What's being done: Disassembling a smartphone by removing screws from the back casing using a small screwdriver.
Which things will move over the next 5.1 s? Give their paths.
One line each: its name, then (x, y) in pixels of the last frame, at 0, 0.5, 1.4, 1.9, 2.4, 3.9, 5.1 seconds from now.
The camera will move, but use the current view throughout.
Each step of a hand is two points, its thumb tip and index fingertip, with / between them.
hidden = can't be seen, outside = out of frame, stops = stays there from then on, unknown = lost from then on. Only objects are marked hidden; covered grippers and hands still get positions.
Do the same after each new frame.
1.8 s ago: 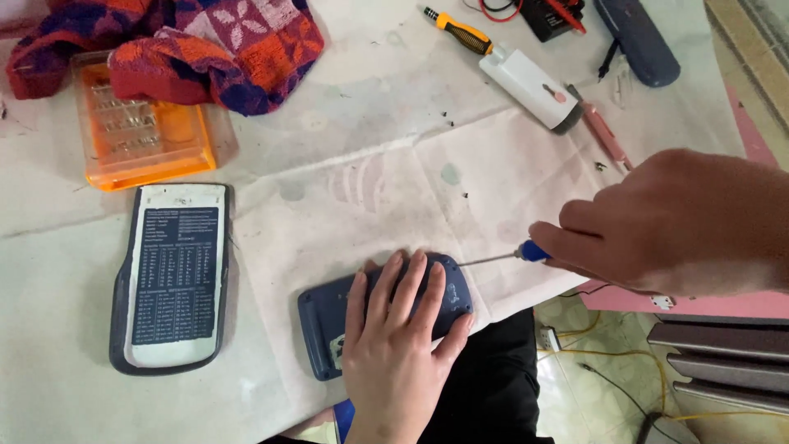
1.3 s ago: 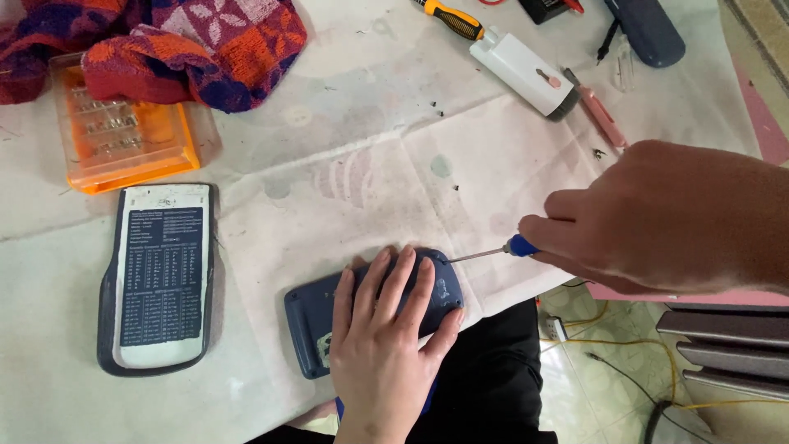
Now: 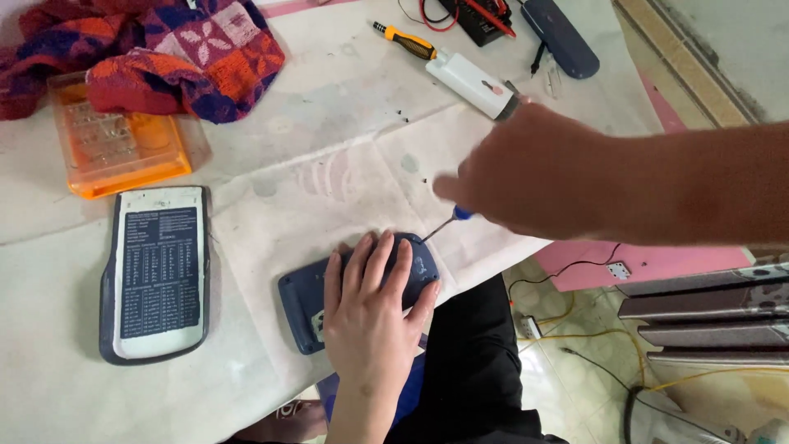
blue-handled screwdriver: (462, 212) (452, 230) (438, 225) (450, 210) (432, 225) (508, 148) (460, 237)
left hand: (434, 275)/(405, 246) (436, 275)/(407, 246) (437, 273)/(410, 242) (436, 266)/(408, 239) (436, 261)/(411, 234) (452, 290)/(412, 234) (423, 276)/(402, 240)
right hand: (516, 169)/(480, 181) (472, 227)/(497, 223) (543, 164)/(477, 180) (455, 226)/(478, 202) (519, 190)/(515, 215) (493, 198)/(522, 186) (431, 250)/(437, 241)

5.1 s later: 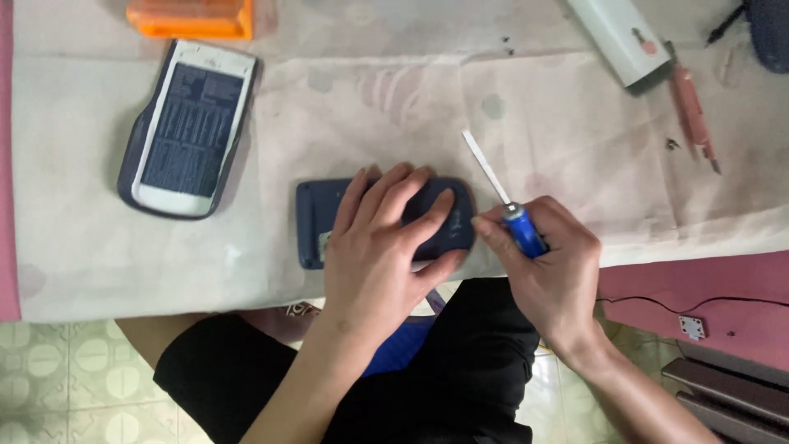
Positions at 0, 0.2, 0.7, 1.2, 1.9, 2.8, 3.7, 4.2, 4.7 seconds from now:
blue-handled screwdriver: (518, 221) (515, 231) (516, 238) (497, 268) (491, 282) (490, 270) (563, 245) (539, 247) (502, 239)
right hand: (478, 223)/(489, 215) (478, 224)/(489, 223) (481, 226)/(491, 237) (471, 242)/(482, 240) (513, 254)/(479, 235) (487, 256)/(476, 245) (509, 256)/(518, 242) (513, 243)/(526, 234) (494, 245)/(500, 225)

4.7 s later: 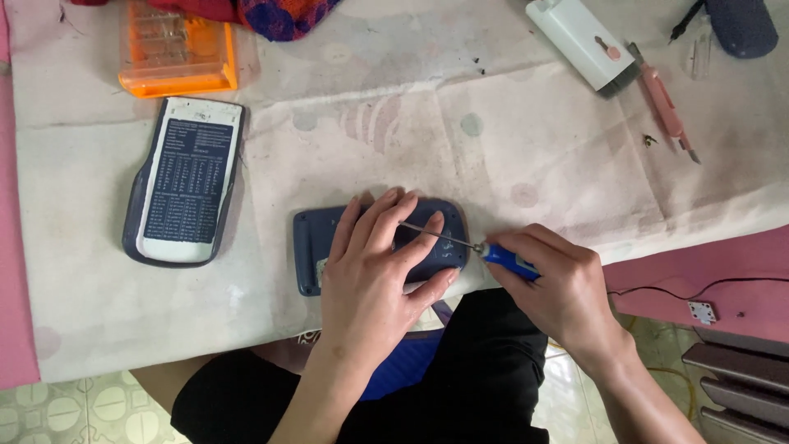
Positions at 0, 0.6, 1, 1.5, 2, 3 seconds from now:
blue-handled screwdriver: (493, 253) (496, 239) (481, 243) (470, 246) (470, 245) (525, 237)
right hand: (486, 260)/(490, 239) (479, 251)/(508, 277) (468, 254)/(489, 282) (466, 254)/(488, 273) (464, 251)/(486, 286) (500, 247)/(500, 231)

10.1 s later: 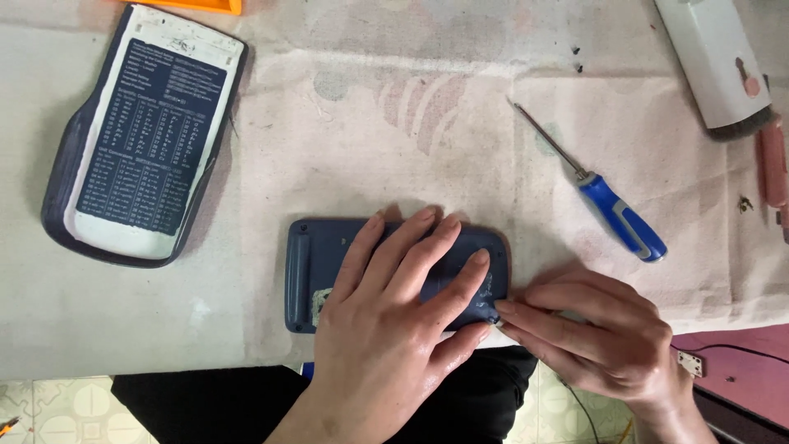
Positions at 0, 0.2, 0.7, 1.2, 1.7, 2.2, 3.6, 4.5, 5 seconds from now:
blue-handled screwdriver: (595, 189) (595, 189) (595, 189) (592, 196) (723, 317) (669, 327) (653, 321) (693, 391) (679, 371)
left hand: (491, 317)/(485, 262) (488, 318)/(487, 262) (488, 323)/(486, 271) (494, 330)/(490, 279) (485, 319)/(482, 275) (479, 316)/(477, 269) (487, 324)/(483, 278) stops
right hand: (501, 321)/(504, 304) (510, 322)/(507, 308) (513, 346)/(509, 319) (618, 250)/(653, 224) outside outside/(755, 308) (771, 378)/(756, 253) outside/(779, 383) (765, 421)/outside

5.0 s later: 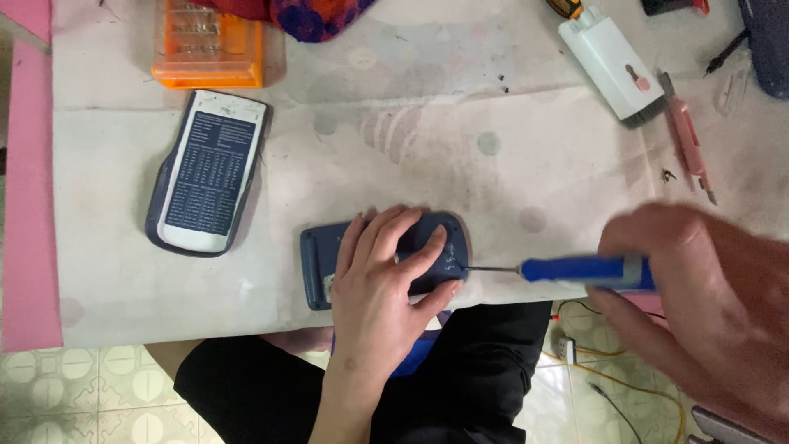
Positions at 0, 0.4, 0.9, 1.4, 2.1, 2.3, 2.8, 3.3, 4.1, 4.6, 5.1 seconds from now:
blue-handled screwdriver: (555, 269) (542, 273) (537, 292) (534, 272) (540, 278) (532, 295) (527, 279) (518, 283) (515, 270) (552, 274) (524, 278)
right hand: (601, 287)/(609, 245) (584, 306)/(576, 256) (555, 347)/(570, 278) (542, 320)/(568, 254) (574, 314)/(562, 247) (538, 341)/(598, 299) (529, 299)/(573, 281) (570, 292)/(560, 296) (564, 277)/(528, 259) (539, 279)/(574, 312) (556, 307)/(536, 272)

